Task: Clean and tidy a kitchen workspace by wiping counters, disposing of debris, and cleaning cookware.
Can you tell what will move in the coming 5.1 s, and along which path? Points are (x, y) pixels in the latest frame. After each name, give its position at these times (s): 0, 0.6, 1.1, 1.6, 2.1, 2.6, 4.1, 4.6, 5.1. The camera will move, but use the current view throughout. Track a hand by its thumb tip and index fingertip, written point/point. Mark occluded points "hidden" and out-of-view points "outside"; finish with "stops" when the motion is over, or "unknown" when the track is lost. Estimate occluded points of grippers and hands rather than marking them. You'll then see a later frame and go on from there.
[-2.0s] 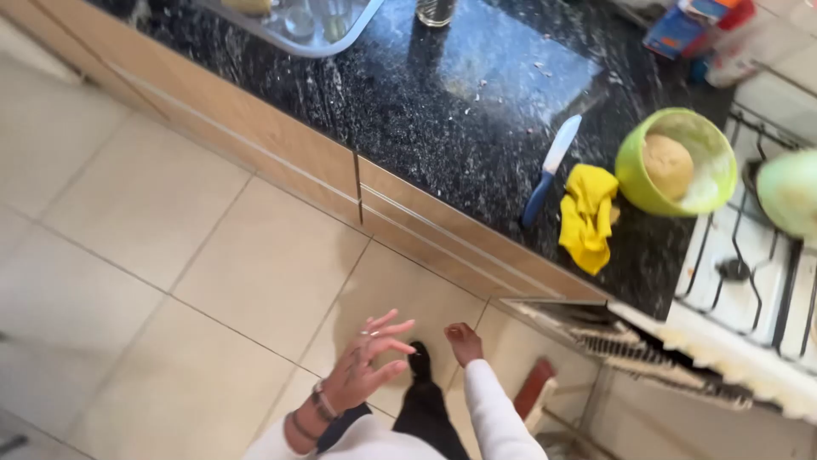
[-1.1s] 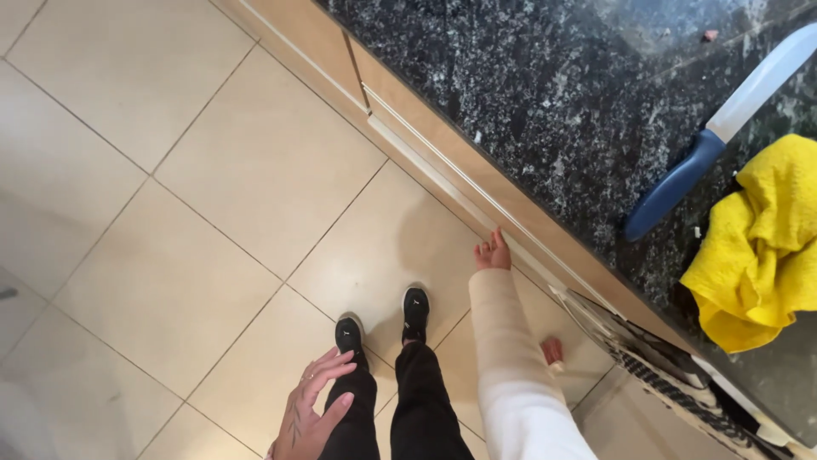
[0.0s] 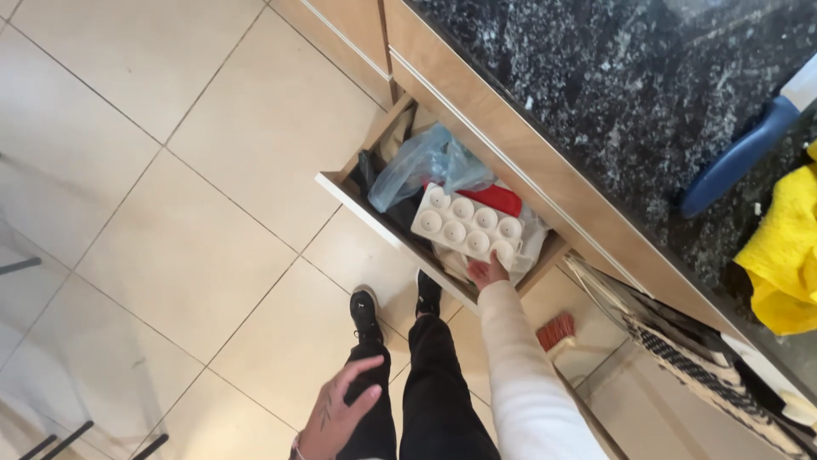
white eight-cup ravioli mold: (468, 225) (472, 244) (435, 278) (336, 289) (320, 286) (395, 284) outside outside outside
left hand: (379, 389)/(379, 361) (400, 393)/(394, 363) (341, 354)/(330, 329) (216, 367)/(238, 341) (157, 375)/(198, 357) (216, 385)/(260, 355) outside outside outside
right hand: (493, 246)/(476, 255) (494, 271)/(490, 265) (490, 319)/(487, 302) (415, 335)/(408, 297) (423, 363)/(420, 310) (569, 338)/(545, 308) outside outside outside

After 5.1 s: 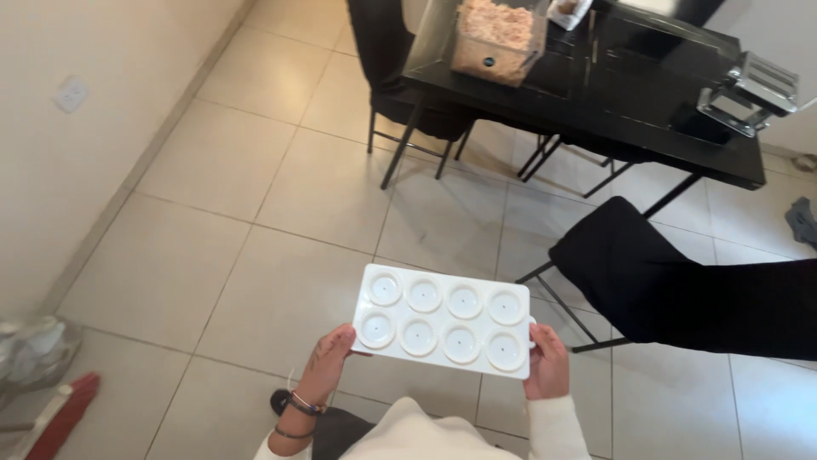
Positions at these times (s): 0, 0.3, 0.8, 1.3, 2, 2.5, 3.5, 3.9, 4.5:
white eight-cup ravioli mold: (442, 319) (516, 306) (551, 251) (585, 167) (498, 171) (484, 152) hidden hidden hidden
left hand: (350, 331)/(366, 333) (434, 323)/(443, 330) (475, 268)/(483, 274) (530, 212)/(535, 215) (492, 229)/(496, 232) (487, 211)/(488, 215) (371, 292)/(373, 290) (395, 438)/(392, 426) outside
right hand: (537, 329)/(531, 329) (606, 322)/(594, 311) (585, 312)/(569, 304) (577, 207)/(581, 205) (510, 200)/(517, 190) (506, 175)/(506, 175) (400, 233)/(397, 235) (358, 327)/(358, 329) (265, 409)/(267, 410)

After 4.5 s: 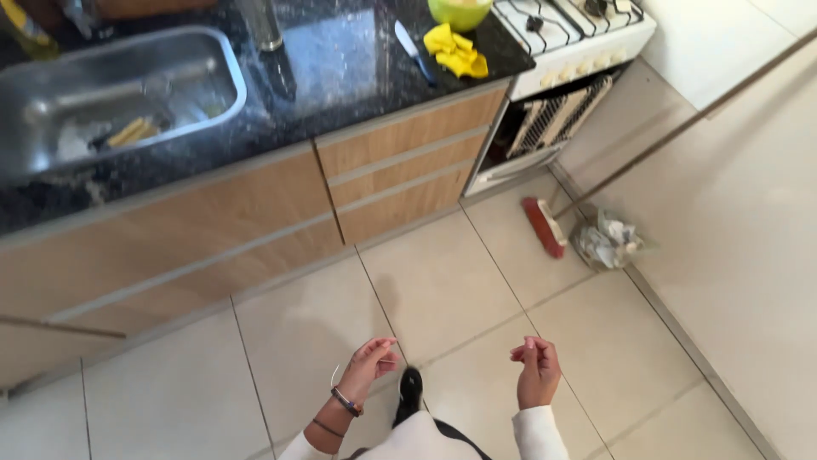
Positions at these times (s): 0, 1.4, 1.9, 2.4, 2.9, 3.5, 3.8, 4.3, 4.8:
green bowl with dough: (460, 10) (460, 10) (460, 10) (486, 5) outside outside outside outside outside
yellow cleaning cloth: (456, 52) (456, 52) (456, 52) (456, 52) (456, 52) (483, 45) (486, 42) (490, 23) (495, 6)
left hand: (384, 344)/(395, 343) (436, 72)/(437, 73) (447, 59)/(444, 62) (470, 29)/(452, 16) outside (473, 40)/(462, 28) (475, 36)/(471, 30) (479, 23)/(475, 14) (473, 6)/outside
right hand: (531, 341)/(526, 340) (468, 20)/(463, 7) outside (510, 29)/(501, 27) outside outside outside outside (489, 65)/(486, 55)

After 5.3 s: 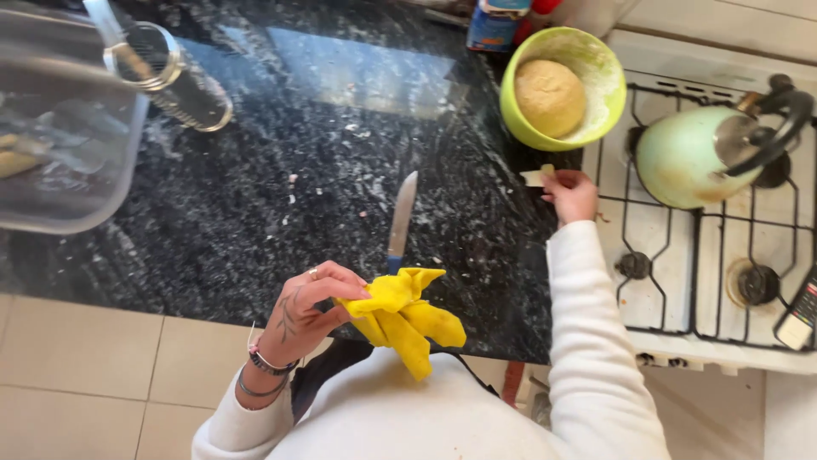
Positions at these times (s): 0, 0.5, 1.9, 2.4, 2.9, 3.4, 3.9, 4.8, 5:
yellow cleaning cloth: (406, 317) (401, 294) (416, 252) (448, 191) (461, 189) (336, 169) (418, 83) (385, 54) (312, 77)
blue-handled knife: (398, 238) (398, 238) (241, 225) (198, 215) (222, 191) (244, 175) (263, 193) outside outside
small pale scrap of cheese: (537, 176) (526, 161) stops
left hand: (359, 312)/(363, 296) (387, 261)/(392, 241) (260, 285)/(247, 293) (199, 272)/(189, 274) (213, 249)/(202, 249) (244, 231)/(233, 229) (262, 242)/(250, 225) (145, 38)/(139, 44) (131, 38)/(116, 41)
right hand: (545, 176)/(556, 172) (389, 306)/(402, 241) (434, 241)/(446, 207) (455, 182)/(475, 155) (473, 176)/(494, 155) (347, 159)/(336, 128) (429, 70)/(437, 38) (391, 38)/(381, 4) (324, 62)/(295, 34)

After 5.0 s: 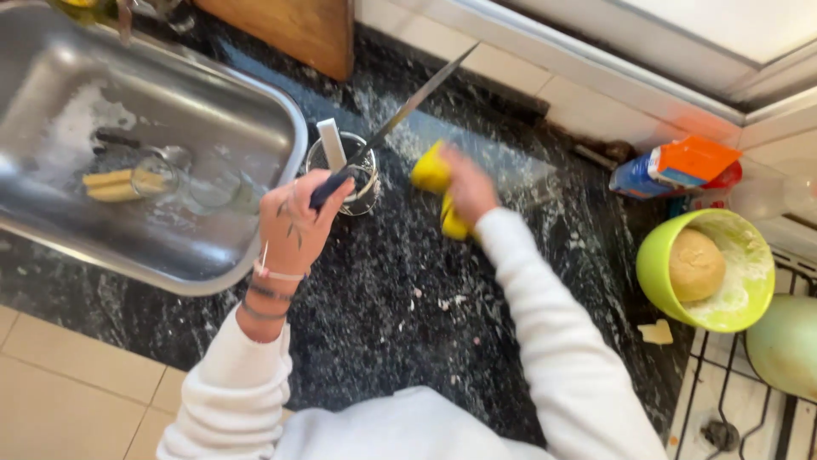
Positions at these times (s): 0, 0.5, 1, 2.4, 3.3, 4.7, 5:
yellow cleaning cloth: (442, 189) (465, 148) (371, 249) (392, 238) (389, 240) (336, 283) (336, 283)
blue-handled knife: (387, 130) (269, 154) (216, 172) (259, 110) (230, 103) (581, 345) (730, 300)
cylindrical metal grater: (342, 175) (240, 192) (207, 201) (275, 110) (243, 152) (223, 138) (223, 138)
left hand: (349, 186)/(333, 183) (250, 216)/(225, 214) (212, 227)/(186, 229) (283, 126)/(267, 117) (244, 150)/(235, 141) (532, 413)/(549, 371) (544, 439)/(568, 407)
right hand: (459, 180)/(441, 152) (473, 131)/(467, 104) (366, 241)/(342, 224) (396, 236)/(368, 219) (397, 240)/(370, 221) (540, 364)/(558, 352) (711, 328)/(728, 324)

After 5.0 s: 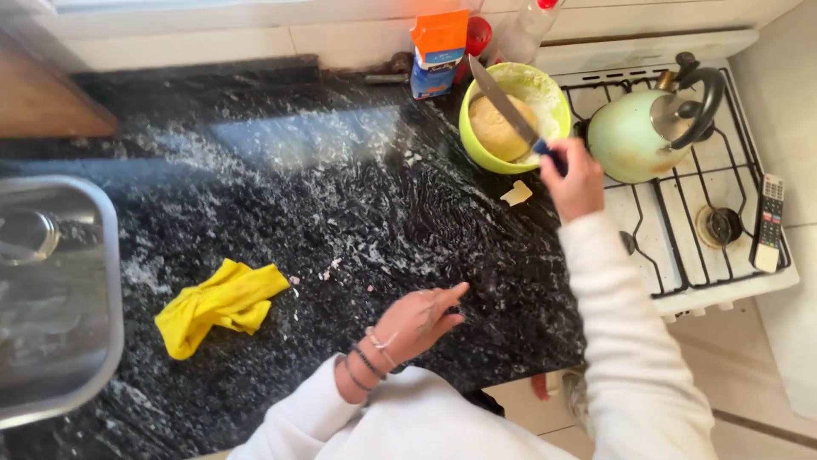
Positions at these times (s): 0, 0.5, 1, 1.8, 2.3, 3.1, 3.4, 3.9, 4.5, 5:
yellow cleaning cloth: (220, 307) (220, 307) (220, 307) (493, 317) (351, 345) (387, 221) (336, 264) (308, 389) (308, 245) (285, 419)
blue-handled knife: (520, 123) (516, 103) (501, 112) stops
left hand: (460, 321)/(464, 283) (370, 312)/(369, 289) (282, 351)/(285, 330) (277, 441)/(302, 446) (319, 371)/(349, 376) (302, 374)/(337, 383) (305, 368)/(344, 372) (305, 365)/(335, 367) (293, 381)/(326, 385) (308, 378)/(328, 373)
right hand: (544, 158)/(553, 148) (538, 127)/(548, 113) (284, 289)/(242, 259) (492, 308)/(506, 286) (367, 355)/(363, 315) (399, 215)/(393, 184) (352, 256)/(323, 238) (328, 388)/(311, 356) (312, 231)/(290, 212) (312, 410)/(275, 397)

